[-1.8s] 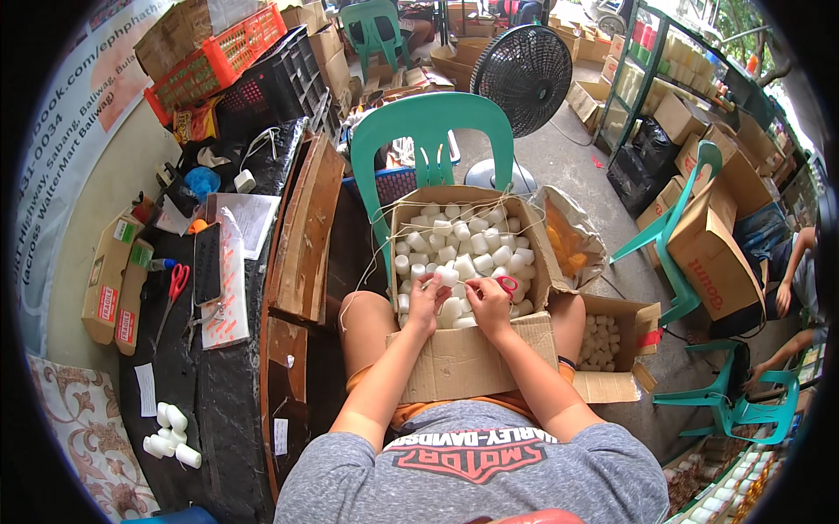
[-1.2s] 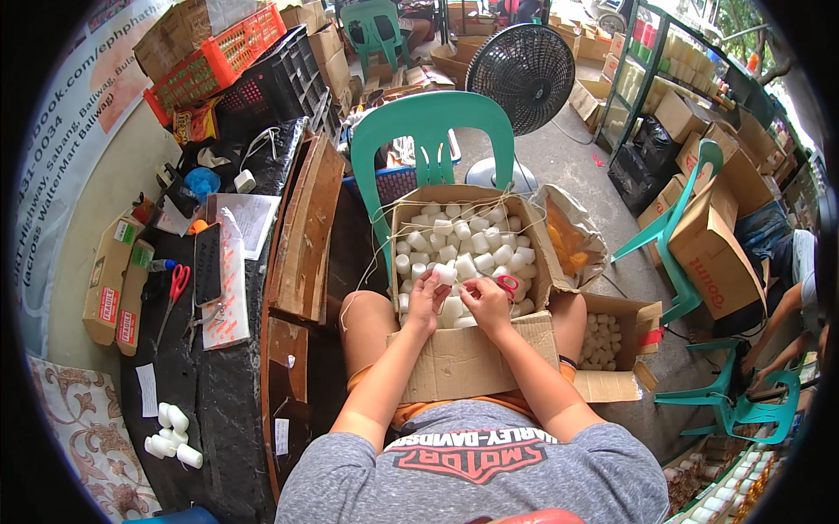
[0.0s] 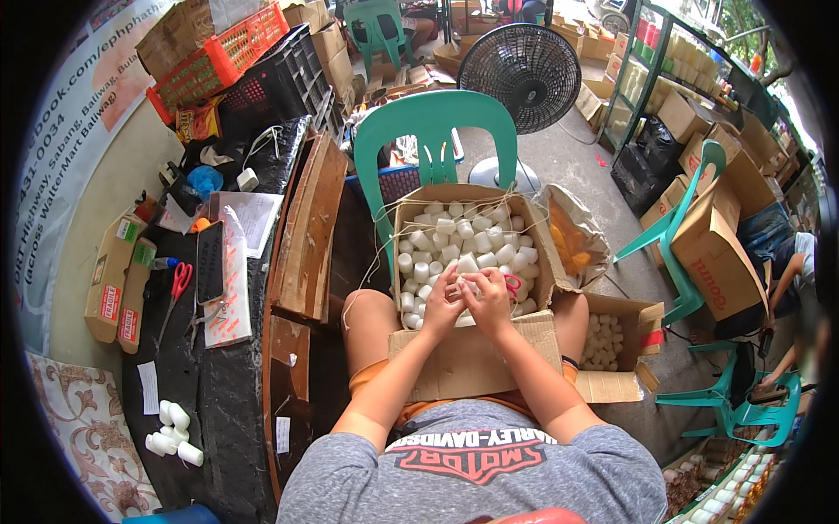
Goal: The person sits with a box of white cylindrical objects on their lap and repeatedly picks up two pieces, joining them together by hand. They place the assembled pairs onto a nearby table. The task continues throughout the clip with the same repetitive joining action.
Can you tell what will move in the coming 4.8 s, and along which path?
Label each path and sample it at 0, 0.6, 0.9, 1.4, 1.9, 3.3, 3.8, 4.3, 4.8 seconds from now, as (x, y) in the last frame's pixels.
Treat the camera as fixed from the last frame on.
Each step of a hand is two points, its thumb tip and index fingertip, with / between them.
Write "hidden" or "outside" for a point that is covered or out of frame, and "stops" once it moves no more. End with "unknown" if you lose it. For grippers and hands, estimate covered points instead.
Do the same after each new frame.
thin beige string: (461, 276) (464, 279) (496, 265) (457, 283) (467, 283) (467, 288) (472, 291) (470, 289) (464, 286)
white cylindrical piece: (458, 284) (462, 299) (470, 297) (452, 296) (466, 303) (460, 312) (468, 314) (468, 315) (463, 309)
left hand: (468, 294)/(455, 267) (473, 304)/(472, 293) (465, 290)/(468, 286) (445, 278)/(453, 276) (460, 287)/(466, 288) (466, 292)/(470, 296) (470, 294)/(467, 292) (468, 292)/(468, 288) (461, 290)/(463, 291)
right hand: (465, 285)/(469, 275) (477, 287)/(471, 281) (512, 258)/(525, 241) (465, 291)/(465, 286) (474, 286)/(475, 277) (469, 296)/(475, 292) (474, 293)/(480, 291) (472, 293)/(477, 288) (471, 292)/(471, 288)

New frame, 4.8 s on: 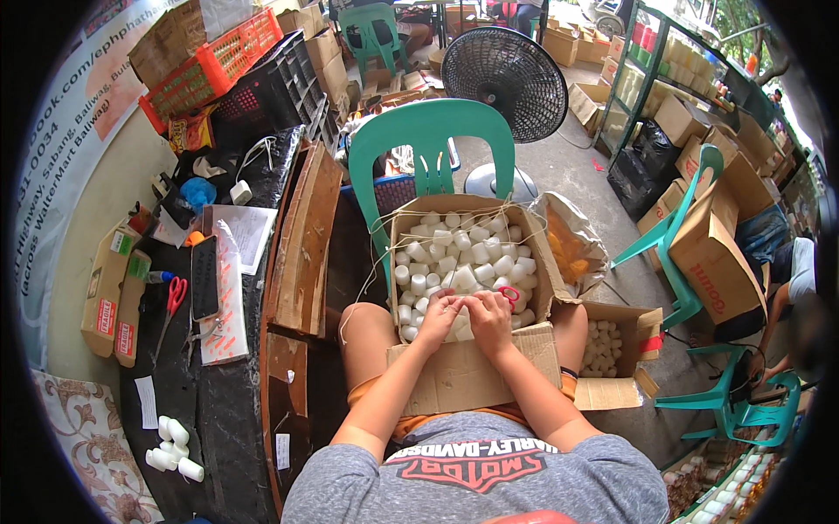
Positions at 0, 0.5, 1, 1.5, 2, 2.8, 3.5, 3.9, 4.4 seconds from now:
thin beige string: (463, 297) (460, 301) (463, 303) (471, 303) (464, 309) (486, 299) (503, 294) (507, 296) (459, 287)
white cylindrical piece: (461, 321) (456, 324) (460, 326) (467, 326) (463, 322) (466, 328) (477, 329) (482, 326) (454, 313)
left hand: (459, 301)/(462, 302) (456, 299)/(463, 304) (463, 302)/(466, 306) (470, 306)/(469, 308) (458, 297)/(460, 302) (472, 311)/(478, 310) (484, 316)/(487, 319) (485, 317)/(487, 316) (421, 265)/(417, 244)
right hand: (470, 305)/(470, 301) (466, 308)/(468, 306) (465, 310)/(472, 306) (472, 310)/(475, 307) (469, 314)/(479, 323) (510, 277)/(500, 281) (539, 266)/(525, 271) (533, 266)/(523, 274) (473, 310)/(462, 287)

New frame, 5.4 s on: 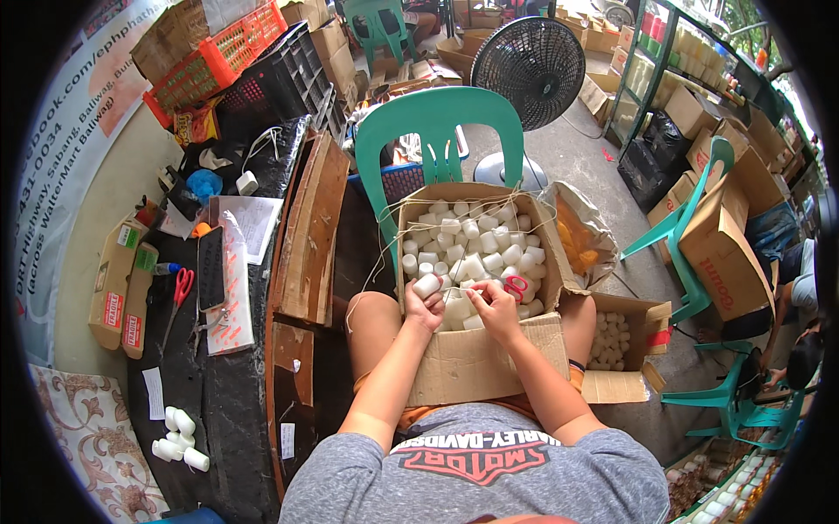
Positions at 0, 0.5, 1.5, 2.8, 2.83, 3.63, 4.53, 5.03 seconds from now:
white cylindrical piece: (426, 286) (439, 278) (450, 277) (452, 279) (452, 278) (462, 288) (466, 296) (467, 307)
left hand: (415, 278)/(432, 275) (426, 269)/(439, 267) (435, 268)/(452, 267) (442, 271)/(443, 271) (443, 272)/(444, 271) (474, 294)/(466, 279) (463, 286)/(467, 285) (468, 286)/(472, 283)

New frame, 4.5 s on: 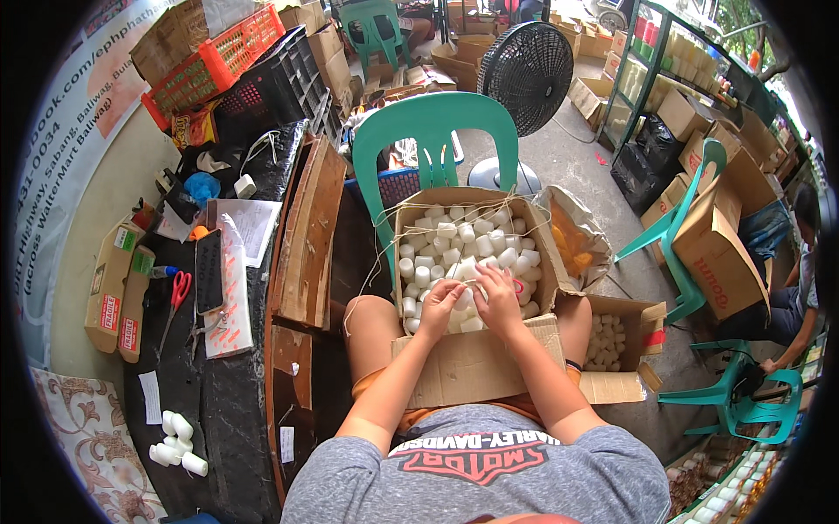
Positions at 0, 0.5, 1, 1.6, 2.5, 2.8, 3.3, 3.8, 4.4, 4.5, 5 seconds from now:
thin beige string: (468, 282) (467, 285) (470, 291) (467, 289) (469, 292) stops
white cylindrical piece: (463, 299) (464, 309) (472, 315) (466, 317) (464, 321) (465, 322) (468, 320) (463, 314) (471, 321) (471, 321) (471, 314)
left hand: (460, 289)/(463, 287) (464, 288)/(469, 286) (475, 297)/(472, 295) (460, 288)/(466, 294) (468, 293)/(472, 297) (467, 295)/(474, 298) (471, 295)/(473, 295) (462, 295)/(468, 293) (475, 302)/(476, 302) (474, 301)/(475, 301) (466, 294)/(465, 293)
right hand: (478, 287)/(476, 279) (475, 294)/(473, 289) (480, 295)/(479, 291) (470, 299)/(469, 290) (475, 302)/(480, 298) (474, 302)/(476, 296) (477, 298)/(481, 292) (471, 300)/(473, 293) (477, 299)/(479, 295) stops

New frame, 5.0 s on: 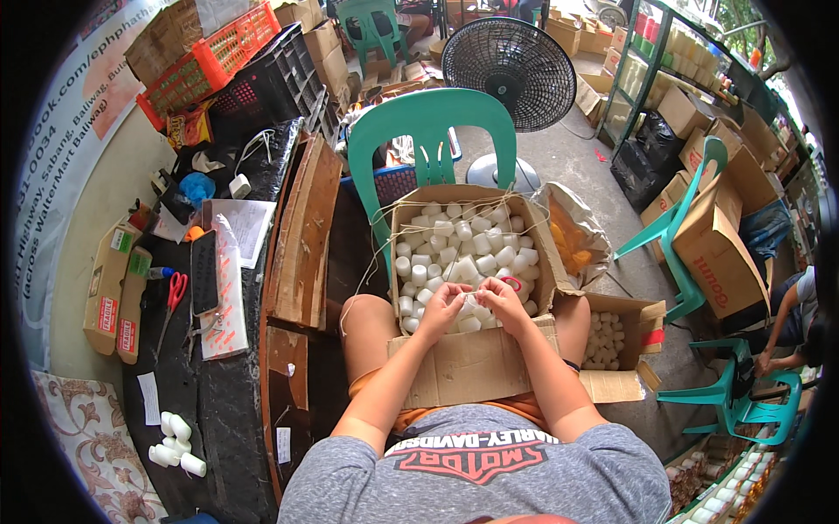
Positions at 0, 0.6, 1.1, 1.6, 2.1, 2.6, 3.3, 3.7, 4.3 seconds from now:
thin beige string: (471, 292) (480, 283) (487, 278) (476, 290) (474, 277) (475, 282) (474, 287) (469, 292) (465, 296)
white cylindrical piece: (468, 313) (466, 307) (477, 308) (466, 304) (466, 291) (467, 297) hidden hidden hidden
left hand: (462, 293)/(462, 293) (462, 291)/(463, 288) (472, 298)/(473, 295) (446, 271)/(445, 257) (438, 275)/(427, 264) (437, 275)/(431, 263) (438, 276)/(430, 266) (437, 274)/(433, 263) (438, 277)/(428, 268)
right hand: (477, 291)/(480, 293) (500, 271)/(494, 268) (509, 259)/(501, 254) (496, 280)/(497, 283) (489, 285)/(481, 283) (496, 292)/(490, 278) (480, 293)/(480, 291) (472, 297)/(474, 293) (469, 300)/(470, 298)

